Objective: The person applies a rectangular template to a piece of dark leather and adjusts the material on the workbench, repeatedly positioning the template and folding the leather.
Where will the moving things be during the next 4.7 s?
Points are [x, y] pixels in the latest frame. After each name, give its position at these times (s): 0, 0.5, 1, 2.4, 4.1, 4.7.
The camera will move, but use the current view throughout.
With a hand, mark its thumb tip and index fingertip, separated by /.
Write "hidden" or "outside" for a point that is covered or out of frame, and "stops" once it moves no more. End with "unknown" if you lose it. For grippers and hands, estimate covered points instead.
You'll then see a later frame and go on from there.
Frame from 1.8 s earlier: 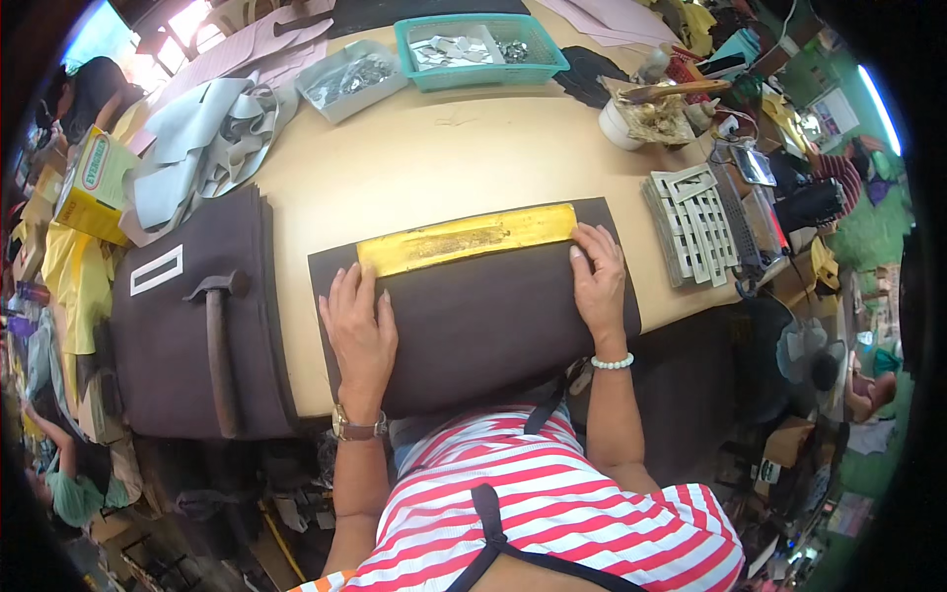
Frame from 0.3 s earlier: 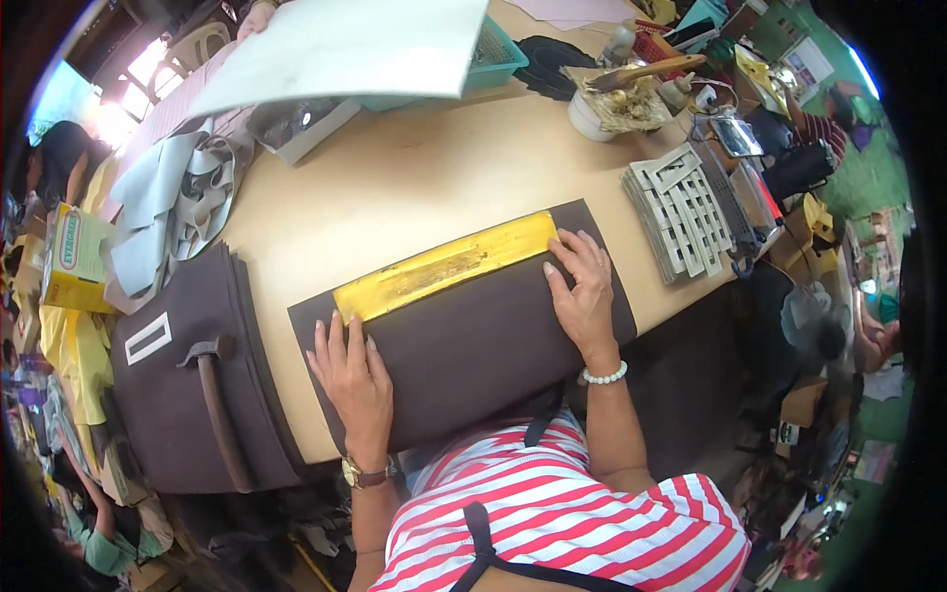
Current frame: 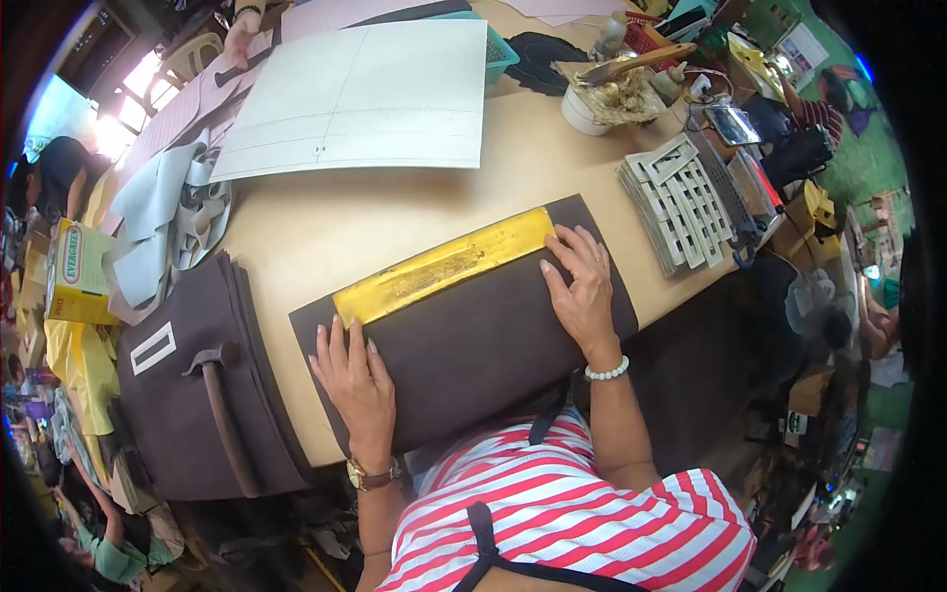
white rectangular slotted frame: hidden hidden hidden [655, 154] [663, 279] [480, 331]
left hand: [367, 350]/[353, 319] [374, 346]/[361, 318] [377, 351]/[364, 312] [693, 259]/[695, 210] [607, 185]/[641, 234] [411, 370]/[404, 338]
right hand: [547, 265]/[551, 240] [549, 265]/[549, 240] [541, 257]/[549, 245] [687, 141]/[695, 132] [750, 307]/[752, 302] [547, 299]/[542, 275]

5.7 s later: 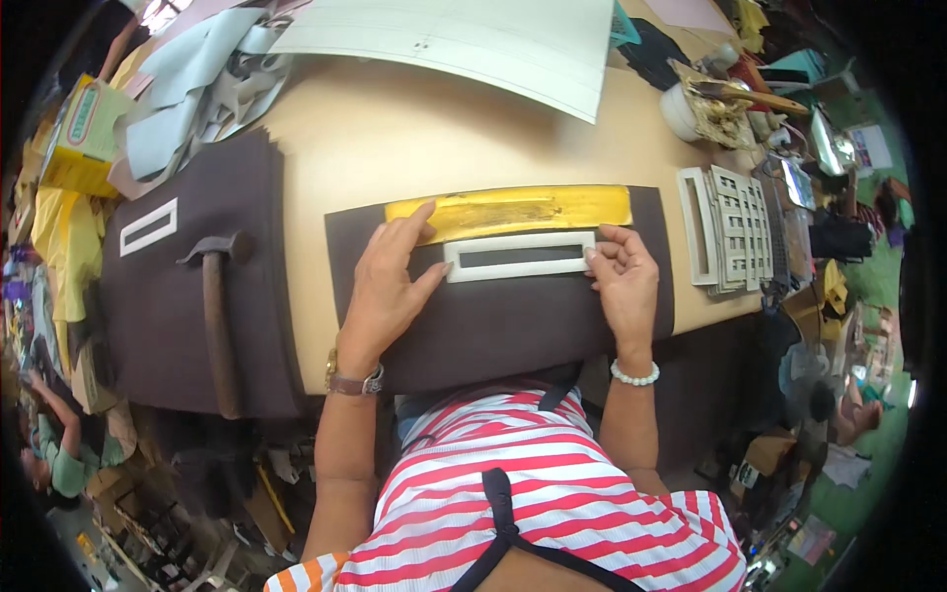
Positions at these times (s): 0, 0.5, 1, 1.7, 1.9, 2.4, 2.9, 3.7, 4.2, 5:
yellow strip template: [511, 209] [511, 209] [511, 209] [511, 209] [511, 209] [511, 209] [509, 194] [505, 117] stops
dark leather sheet: [503, 303] [503, 303] [503, 303] [503, 303] [503, 303] [503, 303] [503, 303] [515, 296] [198, 418] [231, 311]
white rectangular slotted frame: [519, 256] [516, 255] [514, 255] [518, 249] [513, 249] [519, 245] [511, 246] [517, 274] [127, 404] [183, 214]
left hand: [441, 269]/[431, 203] [434, 270]/[430, 207] [436, 276]/[448, 236] [417, 292]/[450, 263] [413, 293]/[449, 264] [413, 297]/[451, 257] [417, 310]/[430, 269] [377, 332]/[378, 297] [80, 478]/[57, 459] [157, 211]/[137, 214]
right hand: [589, 250]/[599, 231] [590, 249]/[606, 229] [586, 252]/[590, 243] [494, 277]/[494, 228] [570, 263]/[575, 220] [503, 293]/[500, 246] [596, 239]/[603, 203] [644, 254]/[645, 261] [223, 303]/[216, 257] [241, 183]/[253, 114]

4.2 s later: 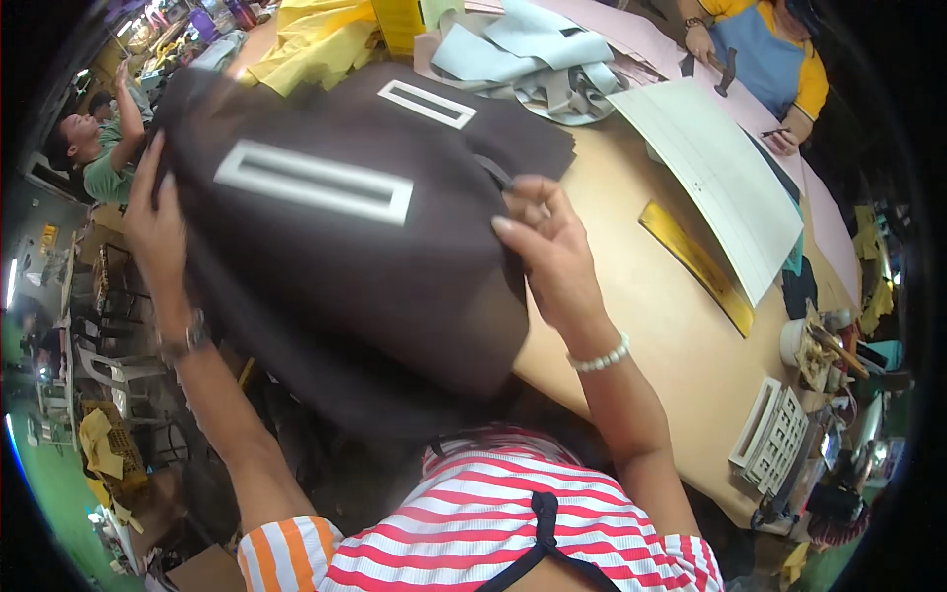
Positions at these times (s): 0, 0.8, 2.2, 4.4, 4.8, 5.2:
dark leather sheet: [348, 259] [406, 221] [399, 196] [434, 180] stops
white rectangular slotted frame: [315, 182] [427, 120] [437, 111] [429, 104] stops
left hand: [163, 176]/[160, 137] [417, 98]/[391, 83] [458, 98]/[412, 82] unknown
right hand: [505, 212]/[516, 181] [521, 152]/[559, 118] [487, 202]/[518, 138] unknown

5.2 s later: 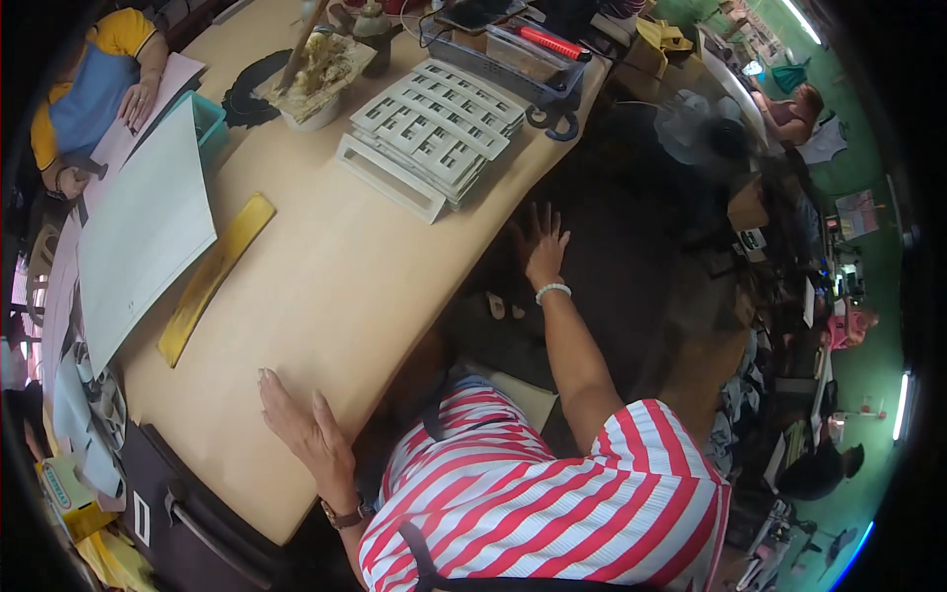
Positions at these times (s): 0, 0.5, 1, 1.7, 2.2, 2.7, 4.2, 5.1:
yellow strip template: [212, 275] [212, 275] [212, 275] [212, 275] [212, 275] [212, 275] [228, 334] [269, 332]
dark leather sheet: [584, 266] [603, 275] [304, 322] [303, 373] [314, 368] [323, 379] stops
left hand: [311, 397]/[268, 373] [347, 393]/[293, 361] [303, 412]/[276, 390] [305, 380]/[237, 357] [355, 382]/[289, 360] [353, 385]/[288, 364] [353, 397]/[288, 377] [273, 413]/[231, 406]
right hand: [512, 226]/[534, 203] [653, 215]/[631, 196] [213, 283]/[208, 235] [374, 334]/[357, 273] [245, 414]/[147, 186] unknown

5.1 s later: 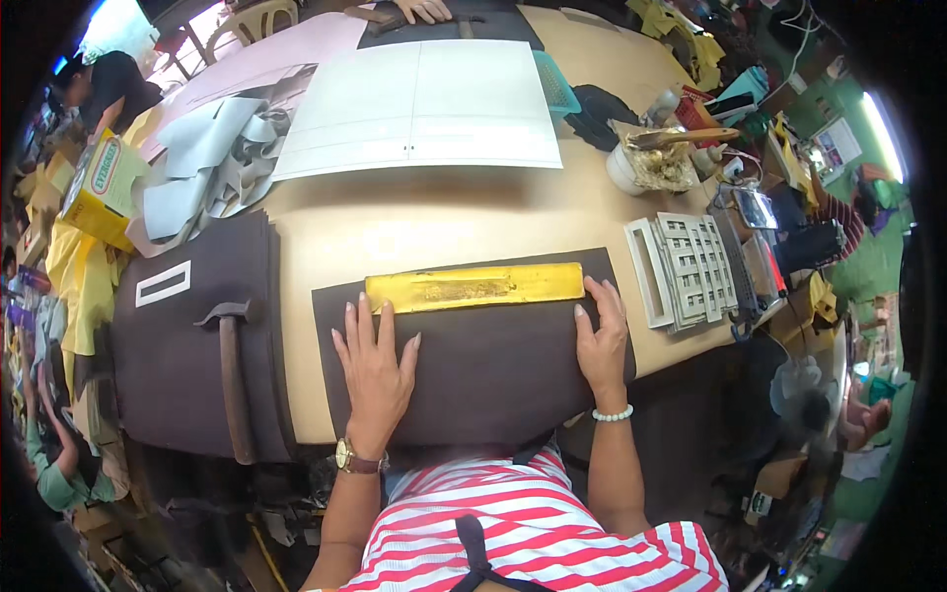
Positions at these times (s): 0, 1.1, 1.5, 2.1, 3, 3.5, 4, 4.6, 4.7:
white rectangular slotted frame: [647, 272] [647, 272] [647, 272] [647, 272] [645, 264] [514, 299] [483, 322] stops
left hand: [411, 341]/[383, 302] [408, 345]/[384, 313] [411, 343]/[383, 310] [403, 344]/[378, 309] [408, 324]/[408, 291] [396, 290]/[402, 279] [414, 325]/[406, 278] stops
right hand: [581, 311]/[588, 282] [570, 306]/[576, 278] [571, 304]/[577, 275] [564, 307]/[572, 279] [656, 318]/[654, 295] [581, 298]/[593, 264] [548, 306]/[562, 276] [549, 309]/[569, 282] [548, 309]/[569, 282]

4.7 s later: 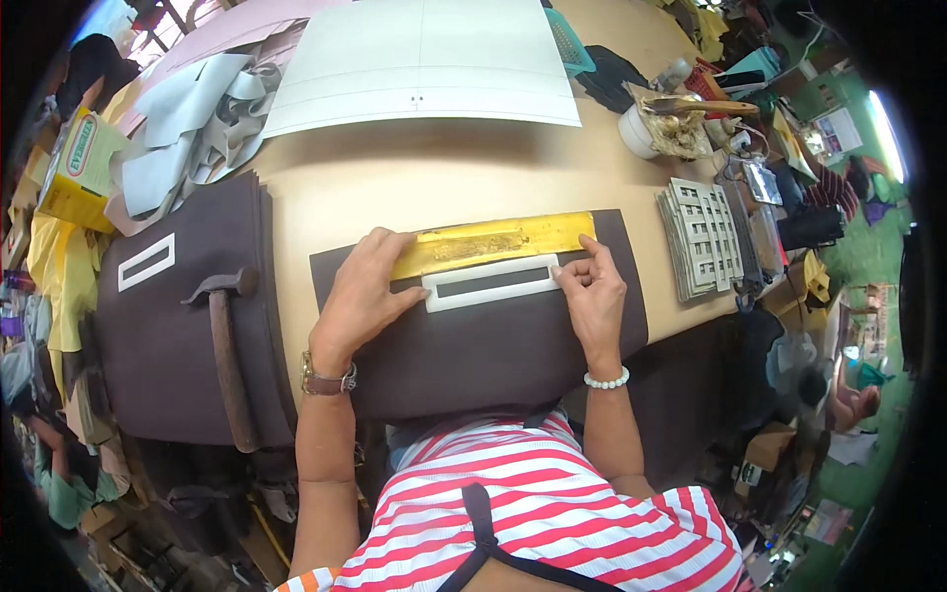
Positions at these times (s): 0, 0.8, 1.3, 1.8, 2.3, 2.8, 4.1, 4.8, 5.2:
yellow strip template: [496, 240] [489, 241] [489, 241] [489, 241] [489, 241] [492, 195] [494, 170] stops
dark leather sheet: [485, 326] [485, 326] [485, 326] [485, 326] [485, 326] [485, 326] [194, 370] [222, 343] [228, 330]
white rectangular slotted frame: [491, 283] [493, 279] [490, 282] [493, 276] [490, 279] [490, 279] [128, 278] [175, 243] [176, 239]
left hand: [418, 291]/[410, 241] [416, 319]/[435, 291] [403, 328]/[432, 293] [400, 323]/[436, 284] [394, 335]/[411, 294] [421, 332]/[429, 293] [75, 338]/[66, 315] [157, 244]/[129, 246] [181, 222]/[148, 235]
right hand: [560, 269]/[580, 241] [541, 269]/[545, 244] [472, 322]/[503, 259] [496, 303]/[501, 260] [567, 300]/[576, 263] [501, 211]/[492, 185] [212, 218]/[218, 167] [246, 195]/[264, 141] [268, 271]/[229, 221]

